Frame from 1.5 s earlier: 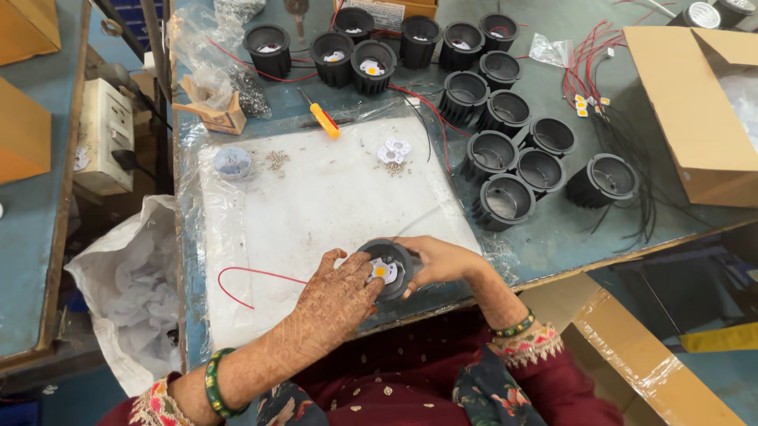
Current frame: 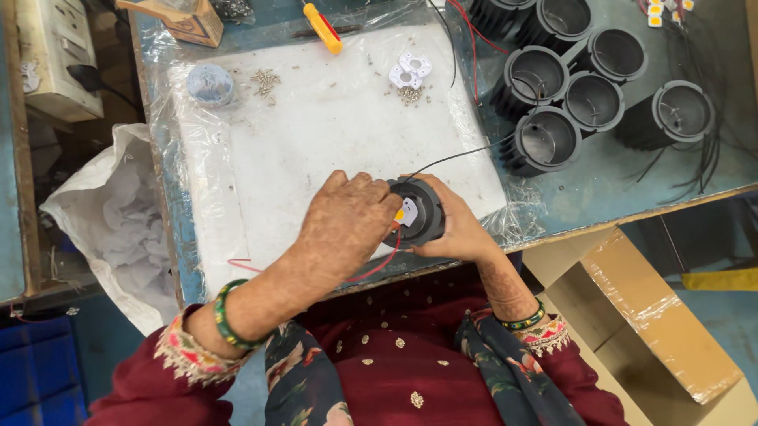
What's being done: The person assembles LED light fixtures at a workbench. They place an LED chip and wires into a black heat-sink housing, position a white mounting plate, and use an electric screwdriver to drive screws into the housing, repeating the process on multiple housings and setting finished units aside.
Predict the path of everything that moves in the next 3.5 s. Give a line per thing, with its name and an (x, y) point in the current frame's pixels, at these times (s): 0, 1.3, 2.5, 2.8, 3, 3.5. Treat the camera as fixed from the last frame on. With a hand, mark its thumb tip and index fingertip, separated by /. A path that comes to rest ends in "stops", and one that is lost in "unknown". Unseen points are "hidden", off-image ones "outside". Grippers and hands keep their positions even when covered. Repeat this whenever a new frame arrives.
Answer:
black heat-sink housing with wired LED and white plate: (410, 212) (410, 213) (426, 198) (424, 195) (439, 180) (438, 173)
left hand: (391, 225)/(389, 206) (412, 277)/(410, 227) (411, 235)/(425, 210) (410, 229)/(422, 206) (422, 214)/(429, 197) (430, 215)/(436, 194)
right hand: (412, 249)/(405, 182) (413, 252)/(402, 186) (432, 230)/(419, 170) (430, 230)/(424, 170) (437, 214)/(441, 155) (436, 209)/(444, 148)

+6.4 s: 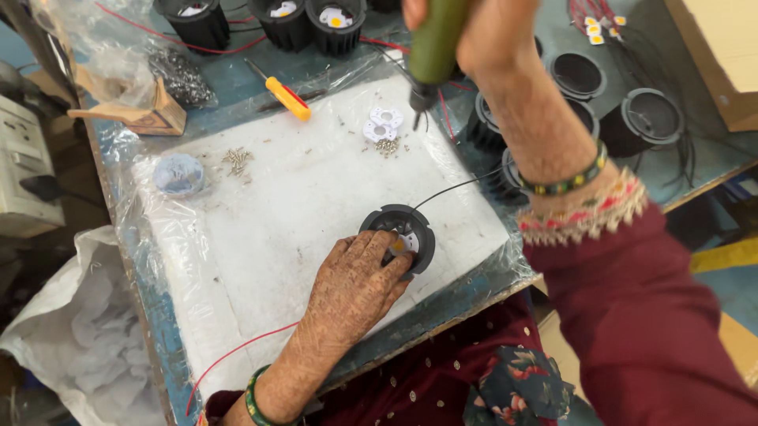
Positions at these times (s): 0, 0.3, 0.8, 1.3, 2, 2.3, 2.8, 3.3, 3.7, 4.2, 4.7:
black heat-sink housing with wired LED and white plate: (398, 240) (404, 240) (409, 239) (410, 238) (413, 236) (413, 236) (416, 237) stops
green electric screwdriver: (437, 41) (471, 71) (487, 61) (500, 55) (523, 178) (519, 174) (516, 172) (518, 174) (516, 171) (511, 174) (495, 175)
left hand: (405, 285)/(408, 256) (406, 288)/(412, 256) (411, 287)/(415, 255) (412, 285)/(414, 258) (415, 275)/(418, 259) (417, 279)/(419, 261) (424, 285)/(420, 261) (424, 291)/(421, 261) (420, 288)/(419, 262) (422, 287)/(418, 263) (419, 274)/(418, 257)
right hand: outside (535, 36)/(456, 44) (553, 44)/(464, 47) (579, 38)/(484, 38) (624, 139)/(613, 148) (582, 155)/(577, 159) (579, 147)/(555, 158) (586, 151)/(553, 107) (574, 136)/(542, 165) (573, 143)/(533, 161) (526, 173)/(531, 161)

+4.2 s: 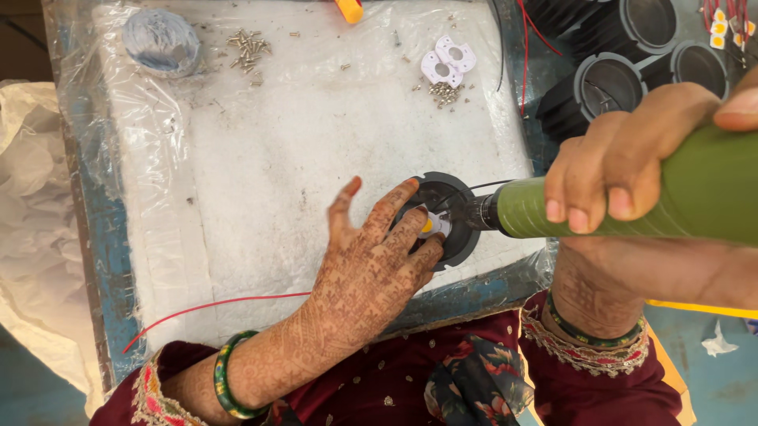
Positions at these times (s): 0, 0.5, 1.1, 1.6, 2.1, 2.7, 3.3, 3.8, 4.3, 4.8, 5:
green electric screwdriver: (621, 198) (600, 190) (602, 192) (615, 200) (611, 204) (606, 193) (601, 192) (605, 191) (599, 184) (597, 180) (603, 178)
left hand: (424, 278)/(430, 251) (426, 263)/(431, 245) (425, 263)/(431, 244) (425, 261)/(430, 246) (426, 263)/(433, 244) (427, 265)/(434, 244) (426, 261)/(439, 237) stops
right hand: (736, 186)/(652, 189) (640, 203)/(642, 185) (672, 197)/(644, 197) (680, 192)/(666, 188) (726, 204)/(686, 203) (694, 198)/(656, 185) (673, 215)/(658, 190) (688, 199)/(651, 188) (691, 149)/(653, 159) (696, 142)/(641, 154) (751, 190)/(649, 183)

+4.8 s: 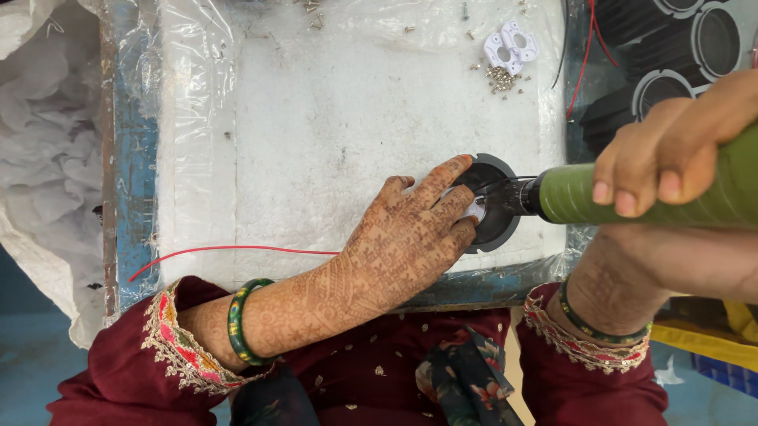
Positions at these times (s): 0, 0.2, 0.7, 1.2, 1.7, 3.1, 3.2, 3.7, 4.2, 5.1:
green electric screwdriver: (640, 192) (646, 191) (684, 186) (711, 50) (699, 48) (719, 45) (728, 41) (715, 33) (716, 30) (707, 25)
left hand: (449, 242)/(463, 222) (452, 243)/(465, 223) (451, 242)/(461, 221) (442, 251)/(453, 226) stops
right hand: (753, 171)/(689, 174) outside/(688, 203) outside outside/(752, 14) outside outside/(739, 21) outside/(743, 29) outside/(730, 2) outside outside/(690, 4)

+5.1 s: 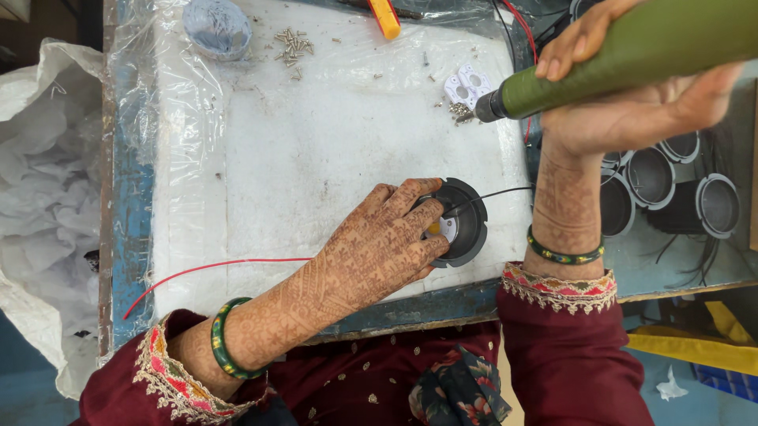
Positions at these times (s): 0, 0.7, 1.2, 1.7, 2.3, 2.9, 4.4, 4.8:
black heat-sink housing with wired LED and white plate: (445, 222) (445, 221) (432, 224) (432, 219) (428, 220) (428, 219) (408, 215) (410, 218)
green electric screwdriver: (621, 62) (632, 70) (657, 199) (643, 210) (659, 197) (625, 184) (715, 174) (668, 160)
left hand: (423, 270)/(432, 244) (427, 267)/(431, 250) (390, 241)/(404, 243) (396, 224)/(404, 221) (398, 261)/(416, 241) (399, 270)/(413, 242) (373, 256)/(407, 211) (377, 254)/(412, 218)
right hand: (743, 82)/(605, 46) outside/(635, 55) outside/(756, 188) outside/(733, 214) outside/(714, 152) outside/(706, 120) outside/(671, 128) outside/(666, 118)

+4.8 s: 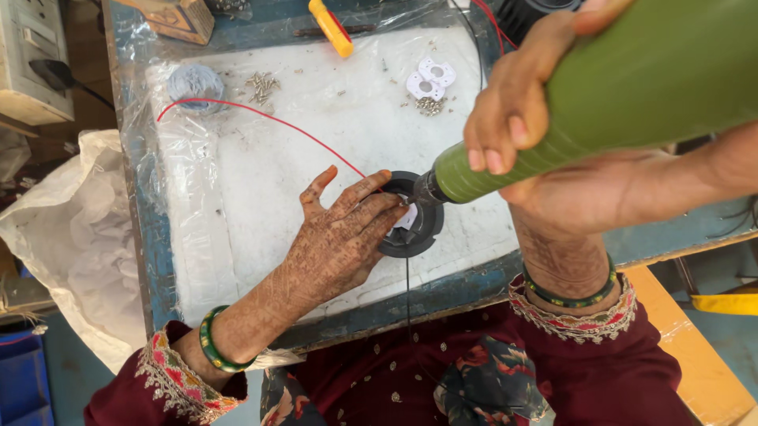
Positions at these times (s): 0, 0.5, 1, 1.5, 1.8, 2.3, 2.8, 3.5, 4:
green electric screwdriver: (592, 106) (575, 130) (559, 126) (551, 130) (556, 138) (552, 144) (567, 127) (566, 135) (557, 129)
left hand: (379, 253)/(402, 213) (382, 239)/(408, 219) stops
right hand: outside/(577, 66) (747, 155)/(641, 38) (752, 162)/(578, 70) (729, 177)/(586, 42) (732, 191)/(601, 66) (731, 197)/(593, 67) outside/(589, 80) outside/(597, 89) (748, 161)/(597, 76)

